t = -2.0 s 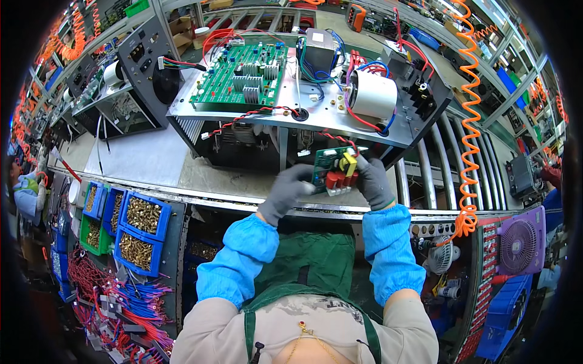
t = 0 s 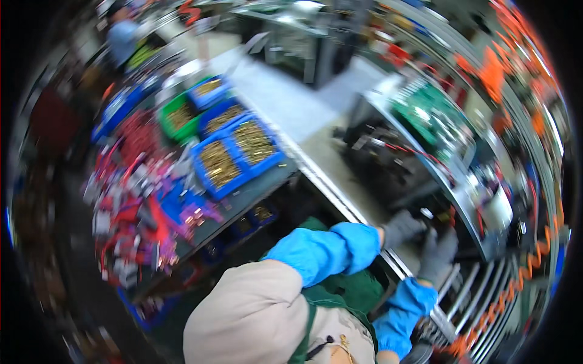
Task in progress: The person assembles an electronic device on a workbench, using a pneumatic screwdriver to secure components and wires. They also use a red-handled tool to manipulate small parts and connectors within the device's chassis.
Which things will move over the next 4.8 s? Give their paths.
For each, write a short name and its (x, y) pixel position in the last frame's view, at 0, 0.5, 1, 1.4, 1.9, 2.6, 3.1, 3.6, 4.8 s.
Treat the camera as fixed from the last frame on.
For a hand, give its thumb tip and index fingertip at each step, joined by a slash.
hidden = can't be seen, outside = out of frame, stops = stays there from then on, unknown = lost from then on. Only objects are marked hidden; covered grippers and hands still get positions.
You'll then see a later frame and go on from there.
long twisted red and black wire with white connector: hidden hidden hidden hidden (105, 123) (228, 168) (312, 159) (354, 162) (392, 231)
left hand: (422, 226)/(422, 222) (206, 155)/(204, 145) (129, 118)/(127, 116) (168, 145)/(165, 145) (91, 106)/(91, 97) (146, 188)/(134, 114) (238, 71)/(261, 66) (291, 100)/(306, 90) (432, 198)/(430, 202)
right hand: (433, 229)/(448, 226) (438, 220)/(449, 226) (443, 236)/(459, 233) (440, 241)/(452, 235) (443, 241)/(448, 233) (314, 255)/(327, 209) (366, 256)/(358, 236) (401, 226)/(414, 222) (456, 191)/(449, 175)

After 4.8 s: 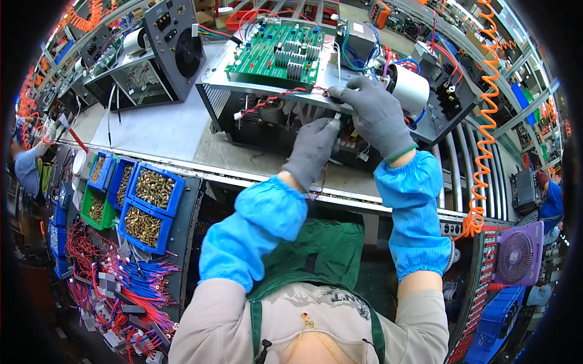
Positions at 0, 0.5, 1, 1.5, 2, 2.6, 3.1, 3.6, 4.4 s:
long twisted red and black wire with white connector: (322, 177) (343, 158) (343, 145) hidden hidden (288, 74) stops
silver pneumatic screwdriver: hidden hidden hidden hidden hidden hidden (423, 241) (403, 248) (370, 227)
left hand: (336, 124)/(339, 128) (338, 113)/(344, 118) (335, 115)/(339, 111) (272, 160)/(267, 135) (108, 199)/(105, 206) (98, 206)/(97, 206) (93, 199)/(91, 199) (95, 163)/(97, 156) (276, 170)/(284, 167)
right hand: (354, 103)/(335, 93) (352, 102)/(332, 88) (346, 100)/(338, 92) (401, 91)/(378, 54) (366, 129)/(363, 89) (333, 224)/(327, 207) (427, 254)/(435, 244) (412, 274)/(415, 262) (370, 231)/(366, 225)

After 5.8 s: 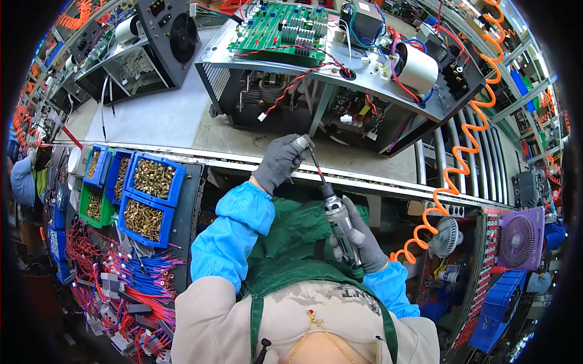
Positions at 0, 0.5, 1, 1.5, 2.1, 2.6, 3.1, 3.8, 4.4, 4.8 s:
silver pneumatic screwdriver: (341, 226) (345, 223) (347, 222) (352, 195) (342, 189) (343, 186) (347, 202) (345, 214) (350, 199) (348, 190)
left hand: (306, 137)/(311, 145) (320, 135)/(324, 145) (328, 136)/(333, 143) (359, 136)/(359, 142) (351, 133)/(351, 138) (343, 130)/(350, 136) (344, 142)/(347, 141) (323, 123)/(328, 128) (332, 127)/(337, 136) (341, 149)/(348, 147)
right hand: (352, 233)/(343, 202) (360, 230)/(352, 201) (364, 228)/(353, 201) (367, 192)/(365, 169) (357, 183)/(353, 164) (365, 182)/(346, 165) (359, 204)/(356, 178) (352, 219)/(353, 190) (361, 202)/(360, 176) (350, 190)/(359, 167)

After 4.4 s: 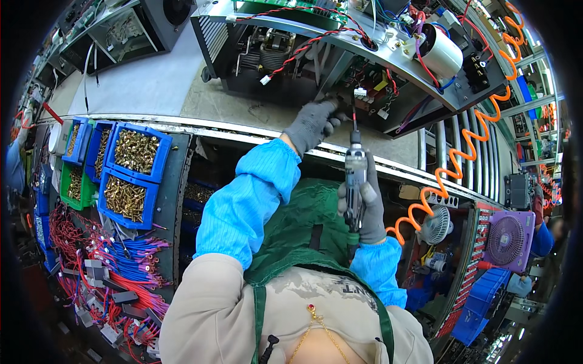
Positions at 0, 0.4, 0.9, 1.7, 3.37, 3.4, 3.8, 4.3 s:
silver pneumatic screwdriver: (355, 180) (352, 170) (345, 168) (348, 196) (360, 185) (360, 186) (355, 171) (341, 173)
left hand: (339, 100)/(343, 110) (345, 125)/(352, 123) (346, 129)/(348, 121) (328, 103)/(331, 112) (357, 119)/(360, 127) (358, 119)/(360, 127) (352, 104)/(354, 115) (352, 106)/(352, 120)
right hand: (369, 185)/(365, 156) (357, 170)/(365, 146) (360, 163)/(360, 141) (357, 203)/(356, 172) (367, 187)/(369, 161) (367, 187)/(369, 161) (362, 170)/(366, 146) (345, 169)/(356, 148)

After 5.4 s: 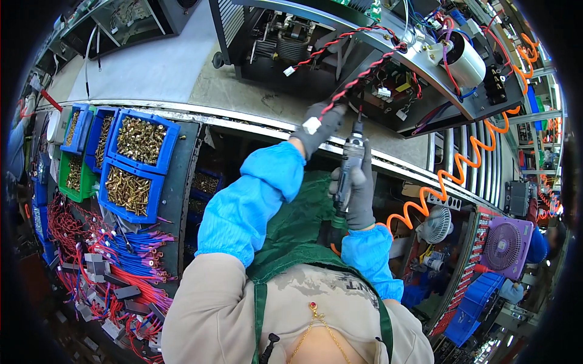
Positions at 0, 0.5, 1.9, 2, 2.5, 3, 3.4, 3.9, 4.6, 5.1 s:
silver pneumatic screwdriver: (350, 171) (362, 169) (380, 201) (380, 200) (381, 200) (380, 202) (378, 200) (381, 189) (381, 178) (379, 179)
left hand: (344, 107)/(341, 113) (356, 108)/(354, 101) (365, 108)/(364, 113) (360, 110)/(357, 112) (369, 107)/(367, 112) (371, 111)/(365, 115) (365, 117)/(362, 119) (361, 115)/(357, 110) (361, 110)/(361, 106) (362, 109)/(365, 97)
right hand: (354, 166)/(361, 146) (363, 167)/(374, 144) (385, 211)/(386, 178) (384, 211)/(385, 177) (385, 209)/(385, 178) (385, 213)/(383, 180) (383, 210)/(381, 178) (385, 196)/(387, 167) (388, 182)/(388, 156) (391, 176)/(385, 154)

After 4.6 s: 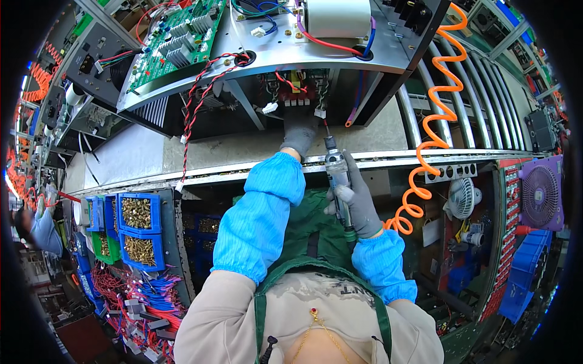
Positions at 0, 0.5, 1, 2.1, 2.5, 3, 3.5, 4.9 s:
silver pneumatic screwdriver: (339, 184) (329, 188) (346, 202) (351, 209) (354, 210) (373, 217) (363, 223) (354, 205)
left hand: (313, 117)/(312, 112) (313, 115)/(311, 102) (322, 131)/(322, 124) (319, 114)/(321, 125) (316, 109)/(324, 118) (354, 110)/(345, 119) (341, 109)/(320, 119) (328, 118)/(323, 121)
right hand: (340, 188)/(346, 155) (335, 183)/(336, 156) (350, 208)/(354, 171) (355, 219)/(353, 183) (365, 220)/(358, 180) (386, 236)/(376, 185) (368, 236)/(367, 192) (358, 216)/(360, 177)

